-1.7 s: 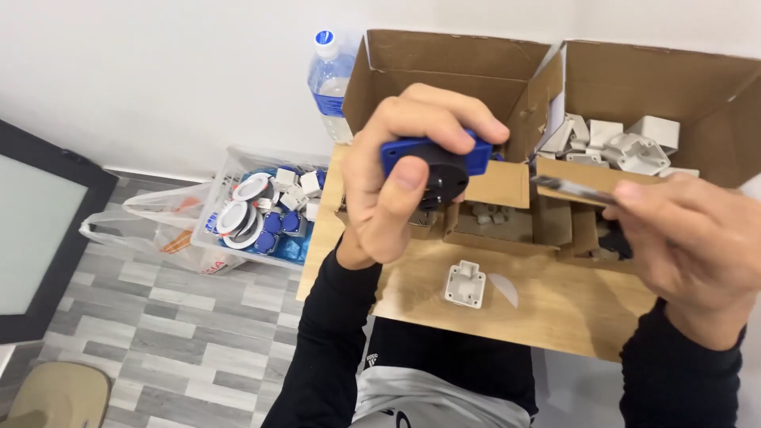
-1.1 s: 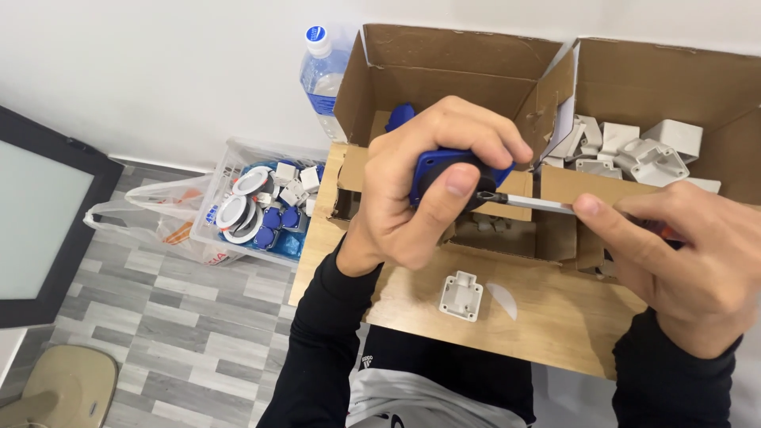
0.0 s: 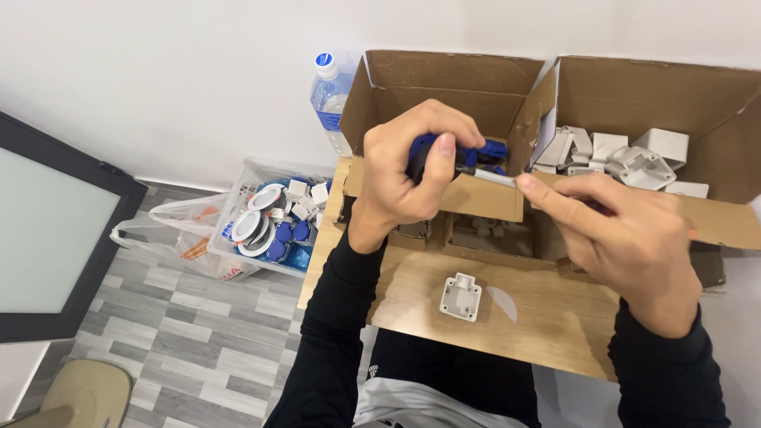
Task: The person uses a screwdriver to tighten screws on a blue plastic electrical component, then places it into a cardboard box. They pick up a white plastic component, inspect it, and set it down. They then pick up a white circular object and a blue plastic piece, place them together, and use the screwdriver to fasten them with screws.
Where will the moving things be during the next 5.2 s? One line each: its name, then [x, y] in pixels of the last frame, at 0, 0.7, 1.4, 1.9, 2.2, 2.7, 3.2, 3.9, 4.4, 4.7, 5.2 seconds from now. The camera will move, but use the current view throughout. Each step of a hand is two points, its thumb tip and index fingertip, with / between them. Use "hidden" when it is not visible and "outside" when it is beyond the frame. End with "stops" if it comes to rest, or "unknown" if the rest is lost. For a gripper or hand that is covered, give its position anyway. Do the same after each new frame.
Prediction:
blue and black socket insert: [433, 158] [434, 145] [436, 146] [432, 163] [433, 162] [448, 156] [425, 186] [438, 163] [450, 147] stops
orange-handled screwdriver: [577, 199] [568, 193] [573, 195] [560, 222] [561, 220] [588, 206] [559, 221] [563, 210] [597, 189] [565, 203] [589, 192]
left hand: [450, 132]/[471, 145] [450, 120]/[467, 139] [447, 114]/[470, 137] [431, 141]/[462, 151] [432, 131]/[461, 146] [460, 125]/[481, 145] [443, 164]/[463, 166] [447, 144]/[472, 148] [464, 117]/[481, 142] [459, 122]/[481, 139] [464, 117]/[483, 140]
right hand: [557, 183]/[522, 182] [550, 169]/[516, 173] [578, 168]/[515, 174] [523, 222]/[502, 202] [553, 199]/[512, 204] [554, 175]/[519, 191] [532, 215]/[496, 204] [533, 196]/[505, 187] [563, 164]/[516, 175] [548, 187]/[511, 178] [585, 166]/[518, 173]

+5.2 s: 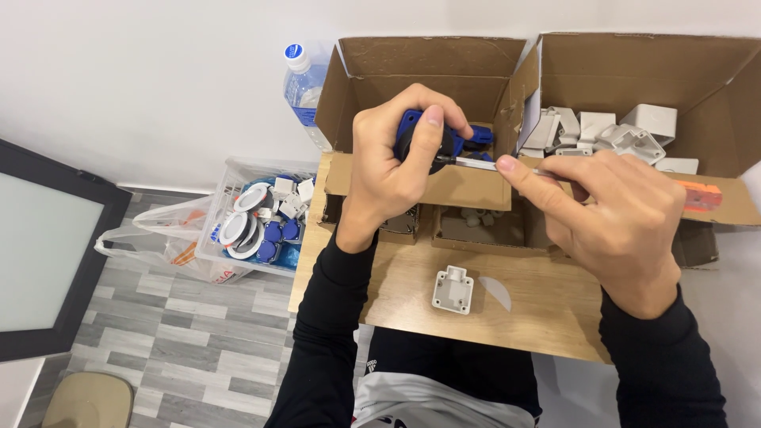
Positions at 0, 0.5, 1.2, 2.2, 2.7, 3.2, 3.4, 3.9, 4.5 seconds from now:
blue and black socket insert: [427, 140] [429, 138] [413, 155] [428, 158] [412, 119] [484, 142] [476, 147] [480, 102] [463, 114]
orange-handled screwdriver: [577, 178] [590, 181] [557, 198] [551, 210] [614, 166] [648, 162] stops
left hand: [439, 107]/[461, 130] [436, 100]/[461, 125] [409, 125]/[444, 137] [426, 132]/[454, 137] [415, 129]/[426, 89] [504, 174]/[503, 105] [456, 123]/[496, 118] [469, 129]/[476, 78] [426, 78]/[506, 110]
right hand: [571, 150]/[502, 162] [562, 160]/[500, 168] [553, 171]/[499, 179] [529, 207]/[488, 186] [589, 152]/[577, 129] [622, 135]/[612, 124] [622, 133]/[614, 124] stops

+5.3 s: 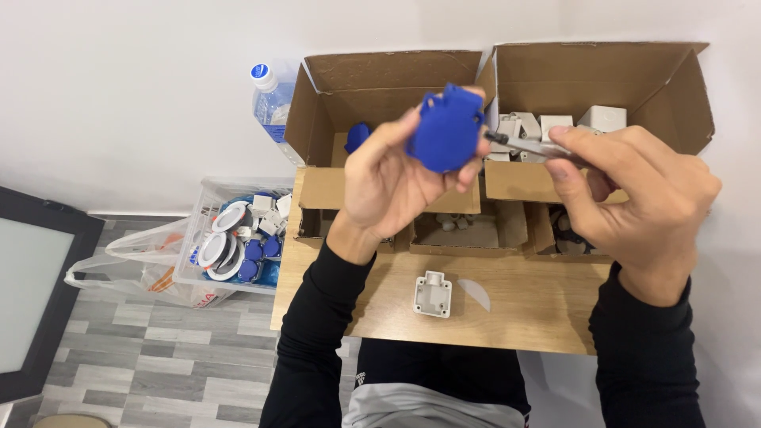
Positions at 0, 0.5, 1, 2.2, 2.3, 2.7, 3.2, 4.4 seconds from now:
blue and black socket insert: [446, 130] [470, 160] [487, 180] [482, 206] [484, 206] [482, 197] [480, 176] [492, 168]
orange-handled screwdriver: [589, 160] [560, 223] [554, 217] [561, 249] [561, 249] [553, 241] [571, 236] [580, 229]
left hand: [416, 114]/[480, 100] [454, 141]/[510, 123] [465, 145]/[508, 125] [464, 180]/[521, 148] [467, 188]/[522, 147] [479, 203]/[520, 132] [504, 209]/[497, 124] [499, 207]/[494, 126]
right hand: [555, 143]/[562, 135] [478, 215]/[522, 141] [477, 219]/[508, 147] [478, 239]/[524, 186] [480, 236]/[518, 184] [483, 218]/[513, 181] [511, 215]/[532, 154] [518, 184]/[542, 155]

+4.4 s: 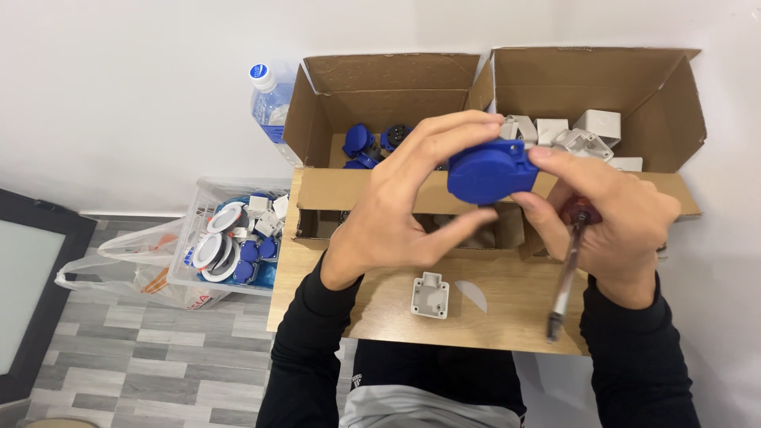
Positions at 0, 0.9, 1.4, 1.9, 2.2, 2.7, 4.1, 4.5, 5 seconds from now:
blue and black socket insert: [491, 171] [364, 116] [332, 82] [308, 108] [319, 98] hidden [340, 154] stops
orange-handled screwdriver: [578, 232] [513, 257] [470, 296] [460, 295] [462, 292] [518, 270] [569, 272] [577, 262] [570, 251]
white plastic socket housing: [429, 296] [429, 296] [425, 297] [423, 301] [430, 301] [455, 261] [506, 220] [502, 204] [494, 213]
left hand: [498, 210]/[495, 129] [403, 121]/[357, 84] [333, 97]/[315, 28] [297, 75]/[319, 84] [347, 94]/[335, 83] [356, 111]/[345, 98] [465, 234]/[516, 154] [488, 252]/[482, 129] [503, 243]/[469, 167]
right hand: [516, 187]/[540, 159] [453, 237]/[460, 220] [452, 298]/[434, 287] [435, 335]/[416, 286] [439, 321]/[428, 291] [484, 295]/[444, 243] [497, 266]/[534, 198] [498, 255]/[562, 199] [499, 231]/[537, 210]

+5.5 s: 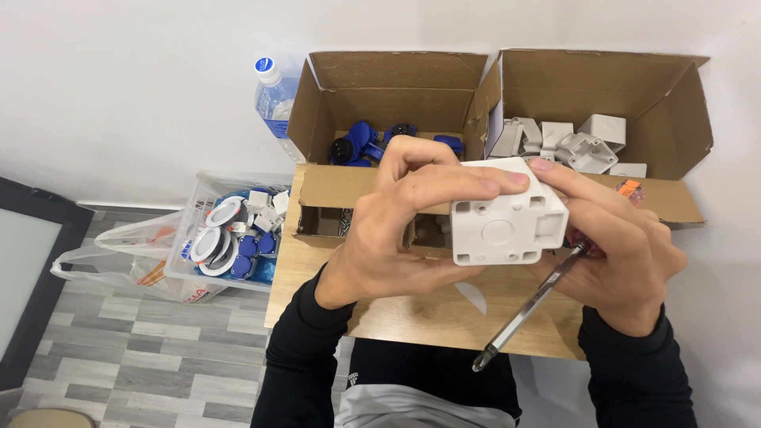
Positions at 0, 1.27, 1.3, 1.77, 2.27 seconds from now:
left hand: [501, 239]/[490, 188] [474, 215]/[503, 161] [473, 211]/[503, 163] [464, 187]/[507, 143] [463, 182]/[508, 135]
right hand: [521, 237]/[563, 207] [502, 270]/[562, 195] [505, 272]/[560, 194] [518, 281]/[549, 177] [512, 277]/[542, 170]

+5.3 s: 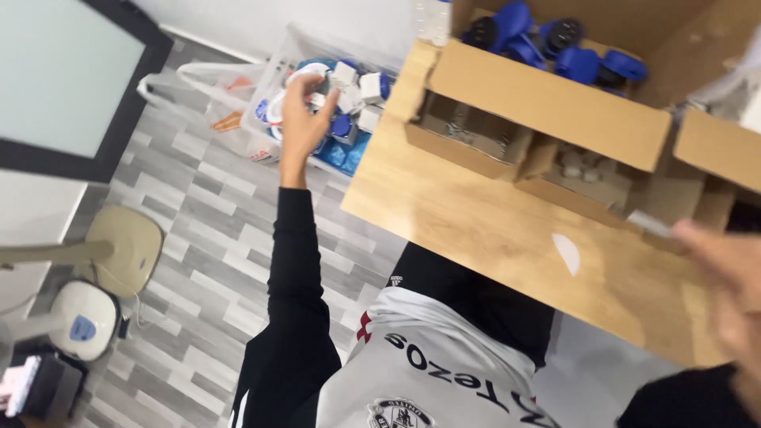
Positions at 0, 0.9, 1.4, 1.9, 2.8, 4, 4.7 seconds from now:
orange-handled screwdriver: [708, 252] [691, 303] [690, 303] [692, 303] [700, 310] stops
assembled white socket with blue lid: hidden hidden [327, 118] [316, 105] [552, 267] [560, 263] [560, 261]
left hand: [335, 91]/[322, 79] [338, 125]/[332, 108] [339, 126]/[322, 105] [317, 120]/[305, 78] [547, 285]/[575, 250] [571, 274]/[560, 250] [573, 273]/[580, 247]
right hand: [704, 312]/[685, 236] [685, 282]/[674, 276] [675, 286]/[664, 273] [672, 283]/[671, 279] [536, 281]/[572, 248] [537, 276]/[570, 243] [543, 272]/[574, 242]

